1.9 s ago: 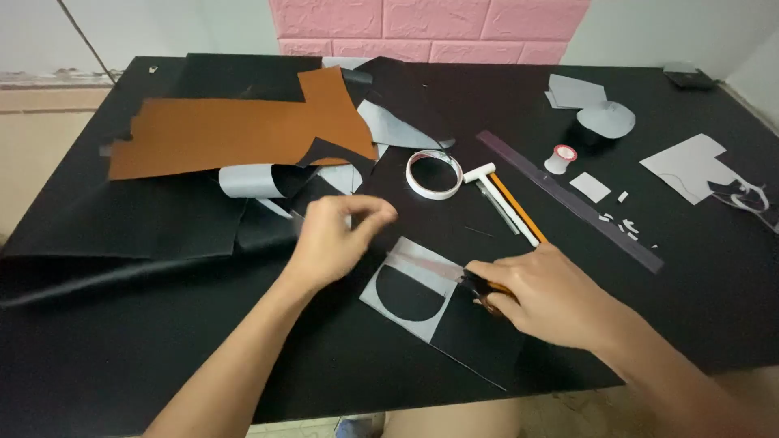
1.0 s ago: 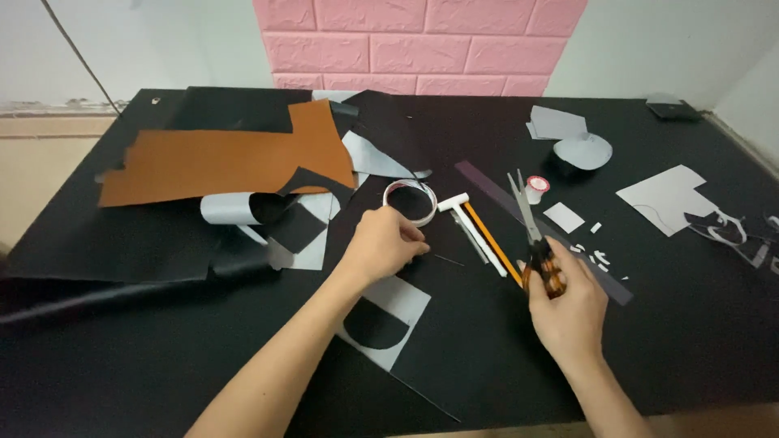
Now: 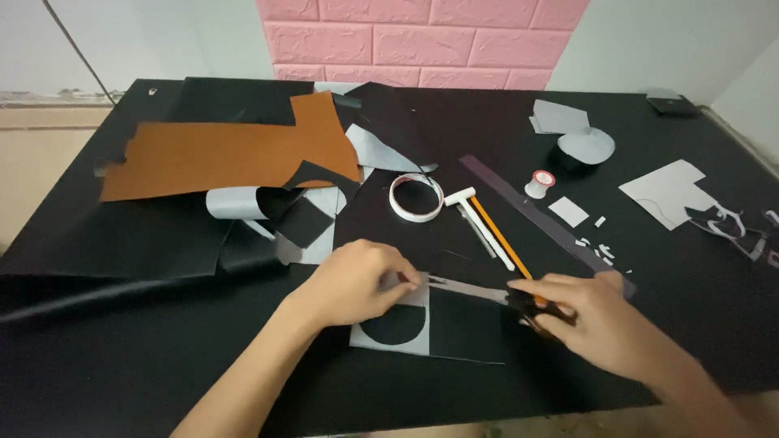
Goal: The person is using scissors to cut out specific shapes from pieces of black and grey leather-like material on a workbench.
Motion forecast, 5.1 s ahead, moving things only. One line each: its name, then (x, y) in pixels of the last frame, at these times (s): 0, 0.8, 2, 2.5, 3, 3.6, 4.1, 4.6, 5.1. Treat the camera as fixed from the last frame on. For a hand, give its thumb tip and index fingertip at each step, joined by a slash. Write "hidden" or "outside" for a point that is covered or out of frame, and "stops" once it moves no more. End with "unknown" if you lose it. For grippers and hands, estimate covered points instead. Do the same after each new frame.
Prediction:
orange-handled scissors: (511, 298) (510, 316) (542, 296) (559, 303) (549, 302) (564, 301) stops
left hand: (406, 288)/(419, 291) (416, 296)/(416, 305) (393, 241)/(384, 257) (413, 248)/(420, 248) (406, 249)/(409, 255) (440, 231)/(445, 226) (438, 250)/(431, 220) (427, 221)/(424, 218) (411, 209)/(410, 200)
right hand: (541, 326)/(509, 283) (540, 336)/(507, 300) (571, 322)/(542, 280) (583, 330)/(554, 295) (556, 302)/(542, 267) (442, 234)/(431, 227) (439, 247)/(429, 250) (663, 224)/(665, 225) (659, 236)/(669, 220)

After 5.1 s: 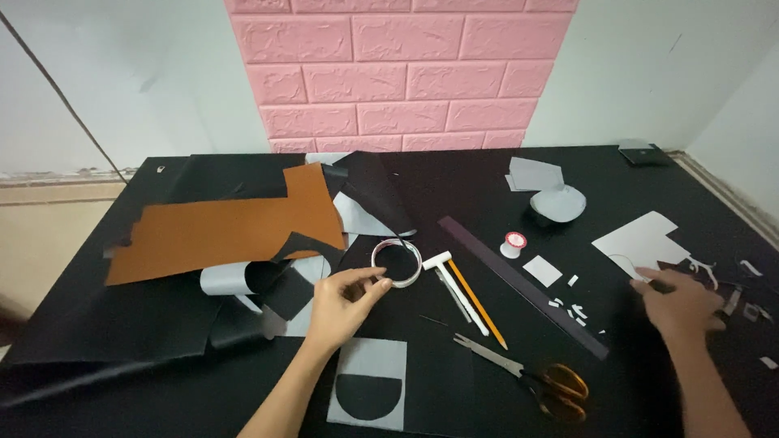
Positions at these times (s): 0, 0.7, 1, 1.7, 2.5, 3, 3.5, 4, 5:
orange-handled scissors: (527, 374) (527, 374) (527, 374) (527, 374) (527, 374) (527, 374) (527, 374) (508, 358) (429, 306)
black and grey leather piece with half-round pocket: (404, 387) (404, 387) (404, 387) (389, 370) (393, 363) (391, 382) (389, 365) (362, 364) (362, 364)
notched black leather scrap: (287, 293) (287, 293) (287, 293) (287, 293) (292, 289) (367, 341) (330, 300) (309, 283) (278, 259)
arch-shaped black and grey leather offcut: (307, 243) (307, 243) (307, 243) (307, 243) (307, 243) (307, 243) (307, 243) (307, 243) (320, 251)
left hand: (387, 283)/(387, 271) (375, 269)/(379, 265) (376, 369)/(378, 322) (391, 399)/(388, 354) (296, 319)/(302, 320) (367, 377)/(373, 311) (351, 301)/(341, 306) (329, 288)/(312, 285) (263, 250)/(269, 245)
right hand: (636, 290)/(645, 273) (637, 264)/(647, 270) (534, 291)/(525, 284) (405, 381)/(389, 349) (398, 392)/(386, 370) (403, 396)/(394, 382) (402, 393)/(397, 371) (502, 356)/(494, 338) (423, 342)/(427, 298)

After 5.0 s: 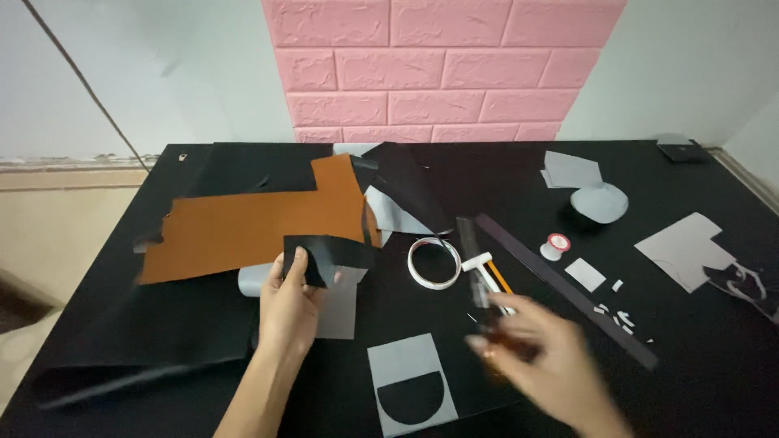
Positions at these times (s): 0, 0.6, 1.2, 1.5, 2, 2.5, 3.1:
orange-handled scissors: (489, 319) (368, 318) (391, 297) (384, 300) (388, 303) (388, 299) (383, 305)
notched black leather scrap: (316, 259) (295, 252) (349, 259) (342, 259) (348, 261) (348, 259) (306, 251)
arch-shaped black and grey leather offcut: (355, 249) (342, 245) (360, 205) (350, 218) (396, 231) (386, 228) hidden
left hand: (301, 250)/(305, 242) (280, 250)/(272, 257) (345, 265)/(328, 296) (340, 264)/(342, 264) (347, 269)/(334, 236) (348, 269)/(338, 294) (301, 251)/(287, 230)
right hand: (472, 351)/(474, 304) (373, 336)/(353, 323) (390, 310)/(377, 294) (380, 316)/(368, 296) (383, 323)/(375, 293) (383, 321)/(372, 297) (375, 325)/(367, 302)

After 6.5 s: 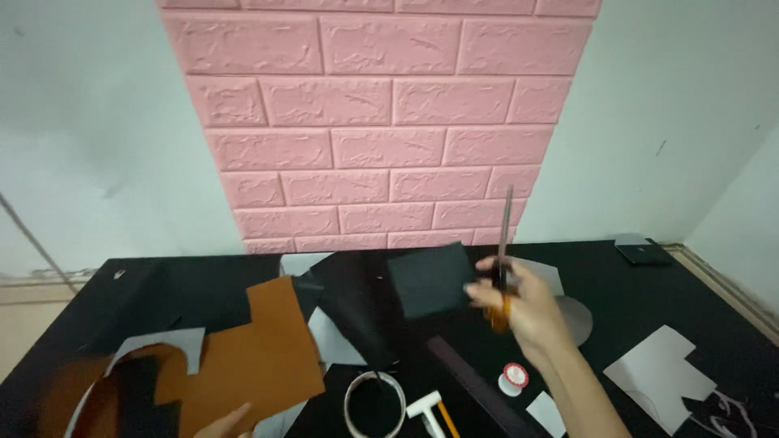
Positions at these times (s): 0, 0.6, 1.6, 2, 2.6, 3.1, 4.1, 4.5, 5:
orange-handled scissors: (502, 270) (485, 351) (488, 347) (474, 333) (453, 306) (454, 317) (446, 332) (447, 329) (456, 328)
square leather piece, black with grey back: (432, 280) (402, 355) (423, 366) (424, 350) (401, 308) (395, 313) (384, 321) (376, 314) (400, 318)
right hand: (467, 290)/(478, 267) (455, 373)/(460, 351) (452, 362)/(461, 338) (437, 355)/(443, 328) (414, 324)/(423, 309) (416, 332)/(421, 316) (401, 347)/(421, 343) (405, 336)/(414, 327) (408, 341)/(419, 319)

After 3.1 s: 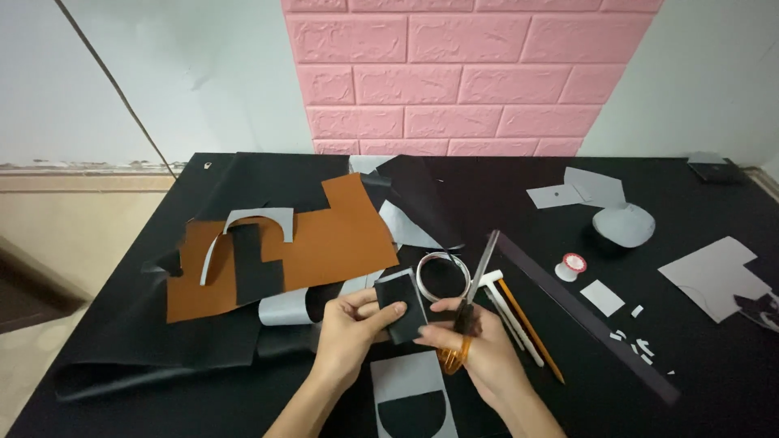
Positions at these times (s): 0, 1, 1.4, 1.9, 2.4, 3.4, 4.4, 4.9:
orange-handled scissors: (466, 311) (458, 327) (459, 325) (468, 323) (458, 332) (466, 332) (463, 336) (459, 343)
black and grey leather piece with half-round pocket: (433, 397) (433, 397) (433, 397) (433, 397) (433, 397) (433, 397) (444, 431) (444, 434)
square leather piece, black with grey back: (402, 307) (391, 315) (381, 307) (407, 312) (403, 329) (412, 368) (423, 378) (426, 381)
left hand: (403, 303)/(404, 305) (369, 288)/(366, 323) (358, 290)/(358, 306) (378, 293)/(384, 326) (403, 324)/(406, 304) (412, 399)/(410, 321) (409, 404)/(416, 349) (411, 402)/(426, 350)
right hand: (425, 328)/(430, 309) (408, 343)/(431, 339) (413, 331)/(422, 321) (416, 337)/(428, 312) (419, 370)/(426, 328) (441, 353)/(443, 322) (446, 375)/(456, 361) (448, 387)/(451, 362)

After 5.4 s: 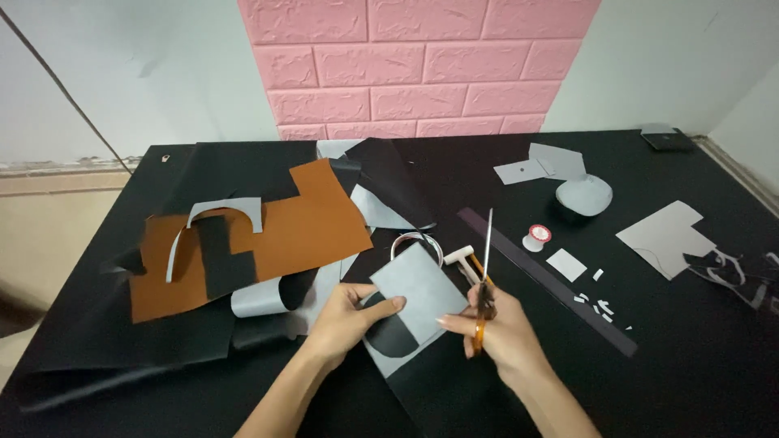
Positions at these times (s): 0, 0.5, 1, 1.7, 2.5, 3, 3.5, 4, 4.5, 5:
orange-handled scissors: (484, 292) (499, 324) (482, 350) (453, 350) (449, 355) (444, 351) stops
black and grey leather piece with half-round pocket: (414, 350) (393, 345) (383, 334) (376, 343) (401, 301) (398, 295) (396, 297) (395, 298) (404, 305) (404, 305)
square leather piece, black with grey back: (419, 290) (405, 281) (386, 265) (395, 275) (397, 271) (395, 268) (395, 269) (395, 270) (405, 281) (404, 281)
left hand: (404, 300)/(401, 310) (386, 289)/(382, 300) (371, 276)/(365, 291) (377, 283)/(378, 293) (374, 273)/(375, 275) (384, 288)/(377, 243) (384, 289)/(382, 251) (384, 289)/(388, 263) (393, 298)/(399, 268) (389, 290)/(396, 277)
right hand: (439, 320)/(469, 309) (484, 338)/(479, 308) (478, 372)/(462, 352) (438, 365)/(427, 338) (429, 368)/(423, 340) (423, 362)/(418, 332) (421, 366)/(416, 335) (422, 368)/(419, 349) stops

